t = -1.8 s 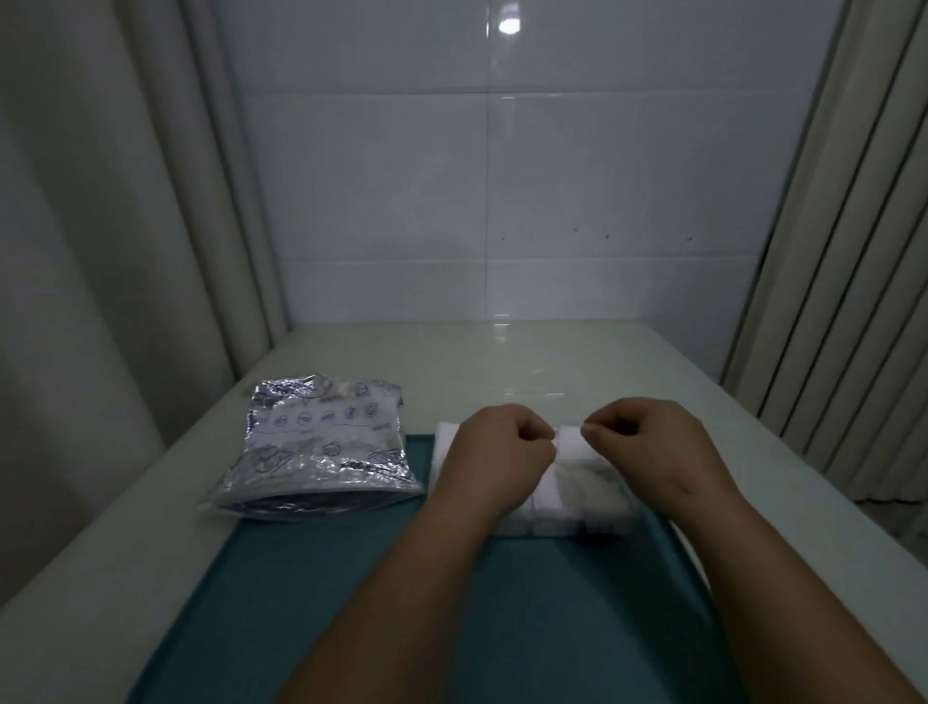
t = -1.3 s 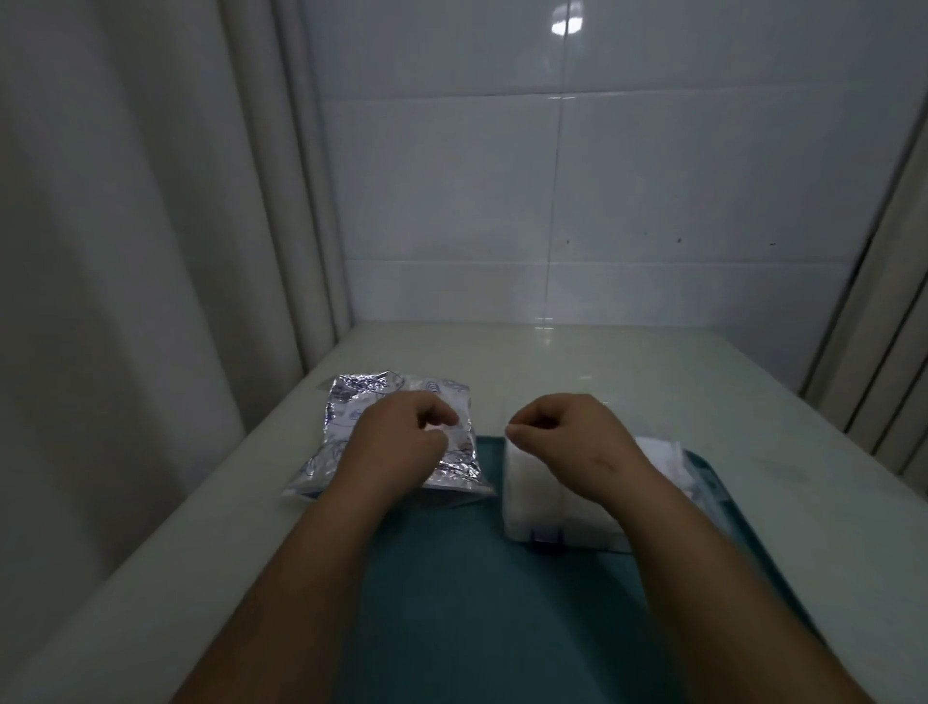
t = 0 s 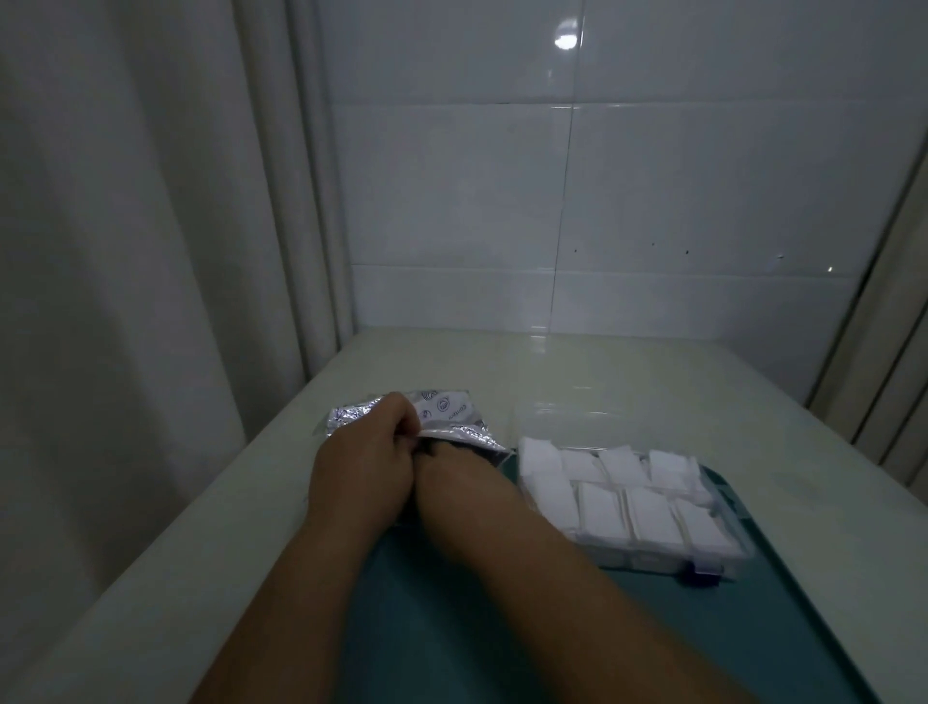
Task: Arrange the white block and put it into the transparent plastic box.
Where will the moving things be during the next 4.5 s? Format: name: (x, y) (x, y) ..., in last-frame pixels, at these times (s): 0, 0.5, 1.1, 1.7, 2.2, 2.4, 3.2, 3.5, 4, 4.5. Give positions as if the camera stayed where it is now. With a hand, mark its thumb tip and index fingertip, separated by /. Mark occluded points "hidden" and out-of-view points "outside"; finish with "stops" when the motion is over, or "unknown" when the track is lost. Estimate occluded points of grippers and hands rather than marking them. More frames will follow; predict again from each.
silver foil bag: (418, 428) (421, 440) (444, 503) (418, 454) (416, 414) (414, 404) (432, 405) (439, 382) (429, 420) (439, 415)
left hand: (404, 428)/(409, 426) (391, 436)/(407, 427) (381, 456)/(351, 439) (351, 428)/(344, 447) (336, 410)/(330, 408) (334, 400)/(339, 404) (370, 426)/(341, 410) (382, 419)/(383, 396) (374, 449)/(386, 445) (414, 477)/(384, 478)
right hand: (424, 492)/(414, 464) (422, 509)/(407, 463) (495, 415)/(509, 433) (491, 426)/(505, 445) (490, 422)/(485, 436) (488, 409)/(486, 424) (502, 397)/(511, 384) (490, 402)/(488, 378) (470, 429)/(466, 417) (561, 434)/(550, 431)

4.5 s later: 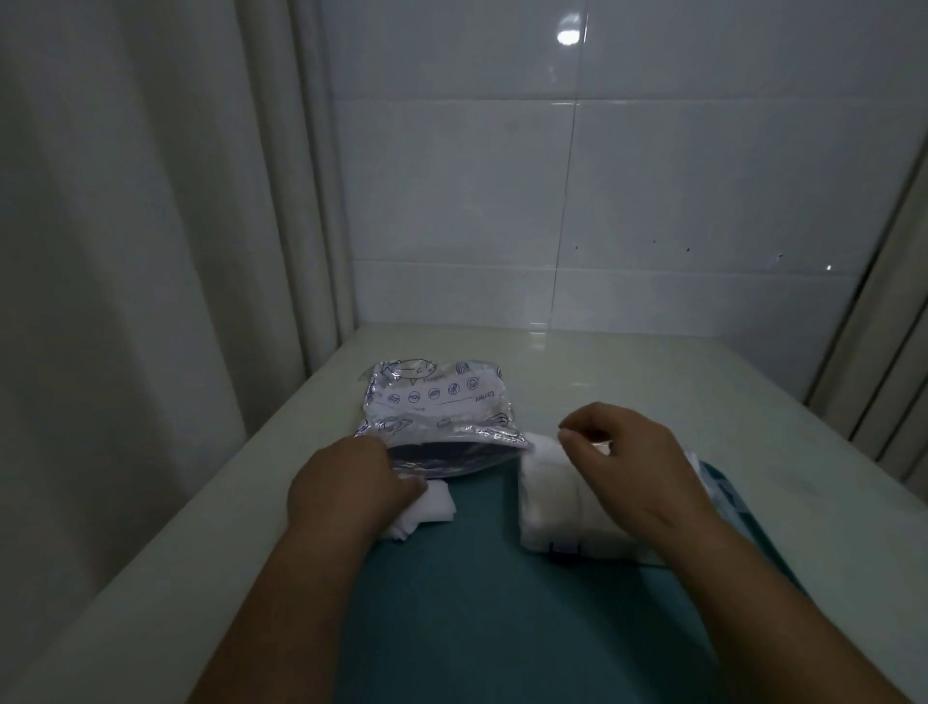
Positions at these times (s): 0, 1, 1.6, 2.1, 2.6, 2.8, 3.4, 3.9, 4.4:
stack of white cotton pads: (425, 504) (462, 510) (539, 446) (606, 425) (579, 444) (577, 441) (585, 430) (675, 445) (756, 490)
left hand: (417, 471)/(387, 471) (433, 499)/(422, 479) (487, 448)/(485, 439) (552, 440)/(546, 416) (534, 409)/(528, 398) (518, 404)/(529, 399) (523, 404)/(540, 386) (613, 447)/(585, 414) (691, 472)/(695, 473)
right hand: (564, 429)/(553, 426) (592, 441)/(585, 441) (579, 432)/(572, 433) (583, 441)/(591, 429) (530, 454)/(560, 432) (538, 452)/(553, 446) (558, 448)/(587, 416) (626, 432)/(654, 425) (709, 473)/(719, 480)

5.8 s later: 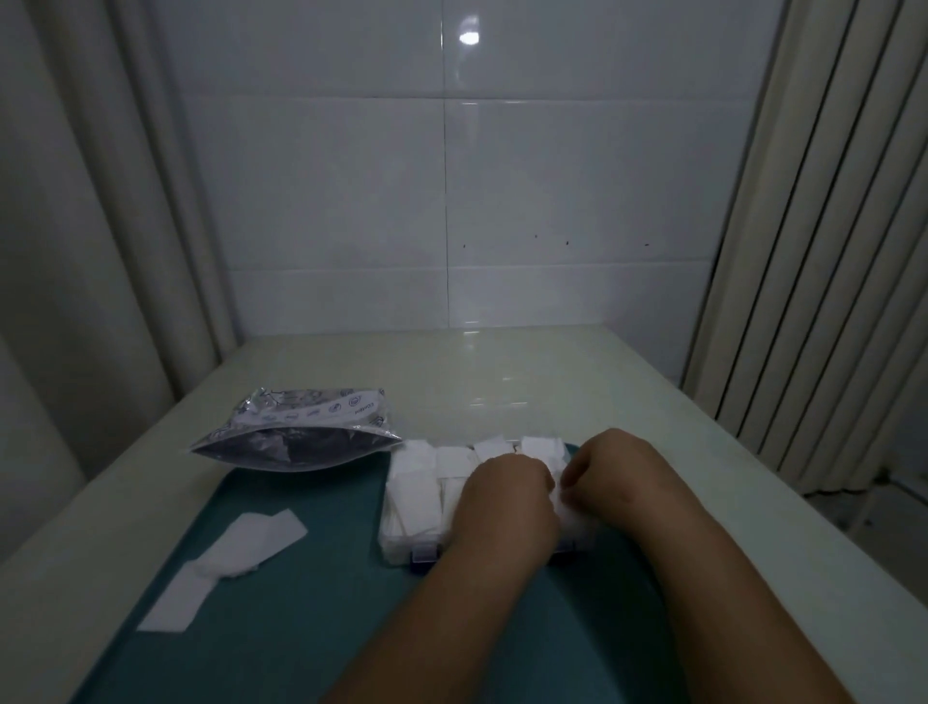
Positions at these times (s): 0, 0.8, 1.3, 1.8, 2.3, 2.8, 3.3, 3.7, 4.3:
stack of white cotton pads: (228, 559) (228, 559) (228, 559) (263, 540) (315, 536) (358, 521) (293, 516) (303, 545) (308, 534)
left hand: (539, 485)/(545, 479) (504, 473)/(503, 460) (438, 449)/(443, 437) (251, 489)/(230, 481) (294, 533)/(274, 520) (339, 518)/(337, 508) (299, 509)/(297, 467) (308, 530)/(289, 510) (313, 529)/(307, 490)
right hand: (571, 487)/(567, 481) (554, 484)/(543, 476) (500, 449)/(493, 448) (394, 448)/(393, 442) (409, 467)/(409, 455) stops

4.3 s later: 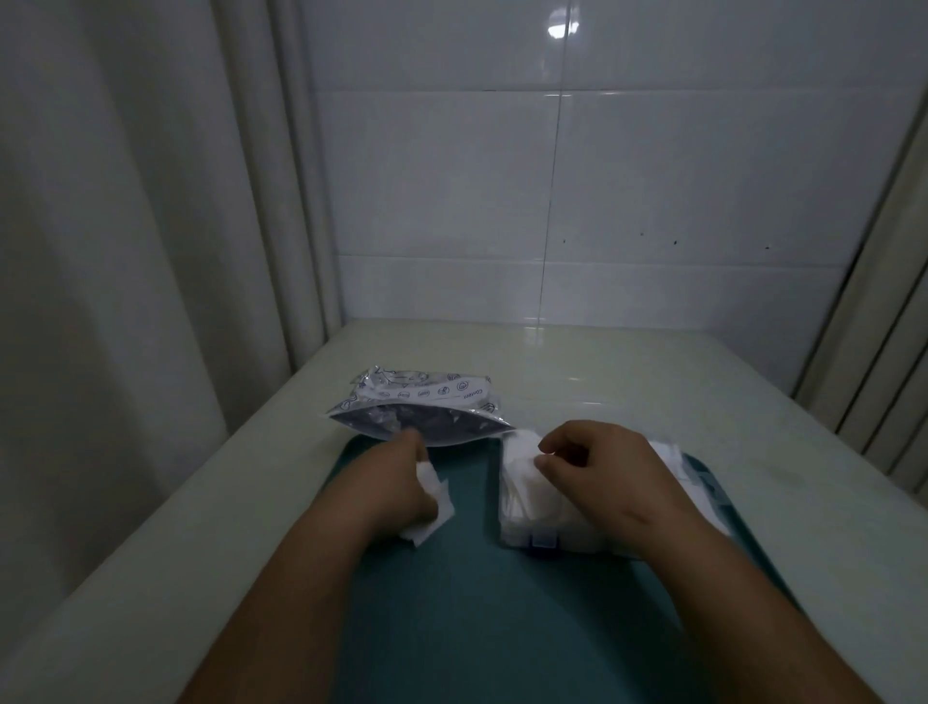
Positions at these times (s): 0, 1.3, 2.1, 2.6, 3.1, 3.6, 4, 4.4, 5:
stack of white cotton pads: (429, 505) (561, 428) (533, 435) (515, 429) (510, 417) (514, 437) (518, 432) (520, 433) (579, 417)
left hand: (435, 501)/(429, 464) (546, 442)/(534, 392) (543, 371)/(537, 370) (501, 392)/(525, 394) (534, 396)/(518, 378) (544, 449)/(548, 402) (549, 470)/(558, 400) (512, 409)/(533, 382) (564, 407)/(545, 375)
right hand: (537, 451)/(534, 439) (574, 414)/(588, 402) (533, 430)/(542, 422) (511, 444)/(539, 437) (514, 436)/(539, 431) (504, 492)/(520, 355) (506, 486)/(520, 360) (604, 411)/(586, 396) (591, 413)/(607, 411)

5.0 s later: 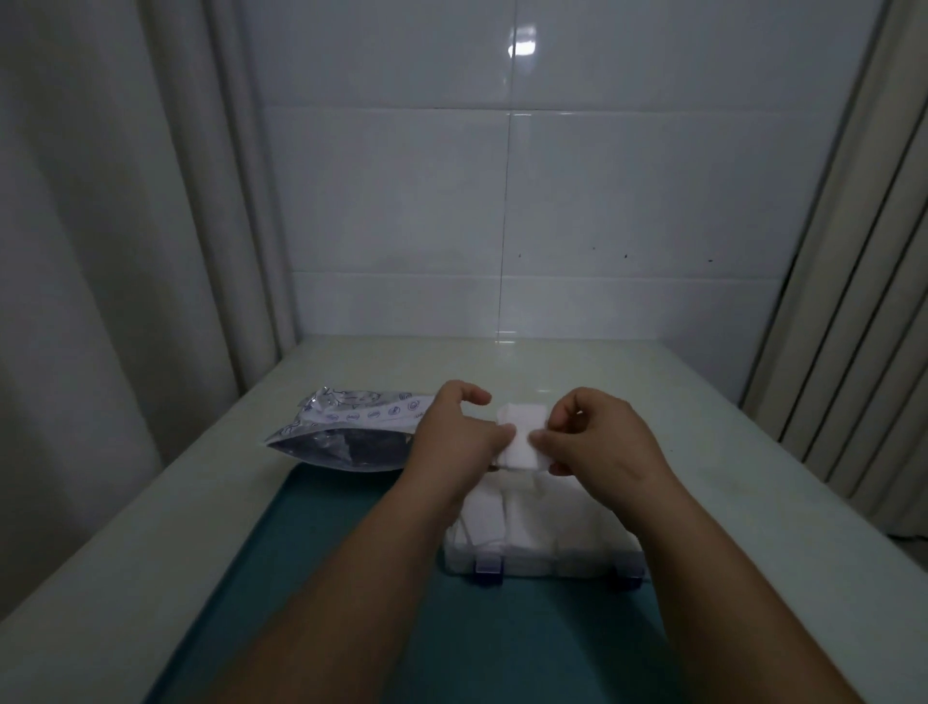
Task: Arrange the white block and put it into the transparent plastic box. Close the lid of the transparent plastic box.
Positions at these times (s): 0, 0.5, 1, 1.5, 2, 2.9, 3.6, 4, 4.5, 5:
transparent plastic box with hinged lid: (545, 518) (545, 518) (545, 518) (545, 518) (545, 518) (500, 572) (494, 567) (480, 544) (475, 534) (477, 531)
stack of white cotton pads: (522, 437) (525, 446) (516, 459) (516, 458) (520, 469) (447, 516) (447, 516) (447, 516) (447, 516) hidden
left hand: (508, 427)/(489, 394) (505, 433)/(506, 431) (500, 451)/(504, 428) (497, 451)/(508, 443) (504, 449)/(505, 451) (402, 477)/(413, 463) (393, 495)/(392, 449) (394, 442)/(408, 441) (359, 396)/(401, 451) (403, 456)/(412, 444)
right hand: (533, 432)/(549, 430) (526, 446)/(523, 447) (523, 468)/(519, 438) (536, 473)/(521, 457) (531, 475)/(530, 477) (580, 473)/(589, 498) (571, 471)/(577, 450) (585, 441)/(570, 453) (602, 406)/(563, 438) (561, 448)/(561, 466)

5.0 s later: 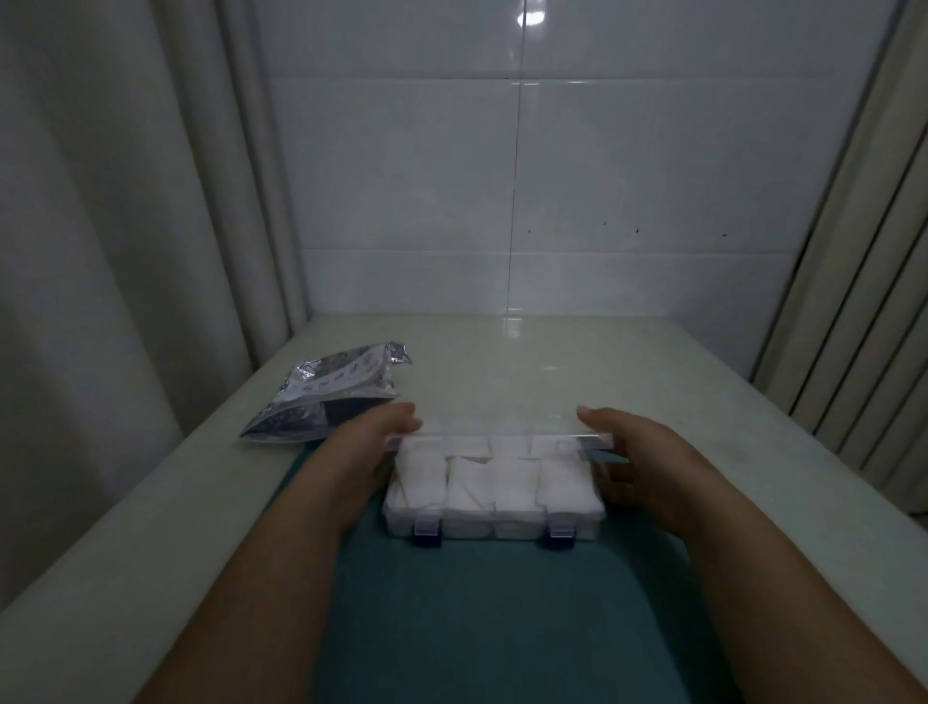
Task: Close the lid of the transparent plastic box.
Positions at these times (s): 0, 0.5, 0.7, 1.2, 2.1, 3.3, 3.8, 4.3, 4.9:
silver foil bag: (328, 392) (328, 392) (328, 392) (328, 392) (328, 392) (328, 392) (325, 389) (380, 407) (482, 394)
transparent plastic box with hinged lid: (494, 485) (500, 477) (501, 475) (499, 469) (497, 468) (550, 469) (570, 472) (586, 471) (586, 471)
left hand: (418, 424)/(426, 412) (418, 482)/(428, 427) (413, 488)/(426, 427) (421, 478)/(436, 444) (470, 508)/(451, 451) (462, 475)/(475, 449) (421, 447)/(405, 409) (426, 430)/(444, 431) (466, 396)/(485, 401)
right hand: (573, 415)/(572, 433) (555, 466)/(566, 430) (554, 462)/(570, 427) (560, 485)/(578, 432) (518, 513)/(542, 454) (538, 456)/(558, 455) (544, 433)/(561, 418) (510, 451)/(530, 366) (543, 420)/(529, 412)

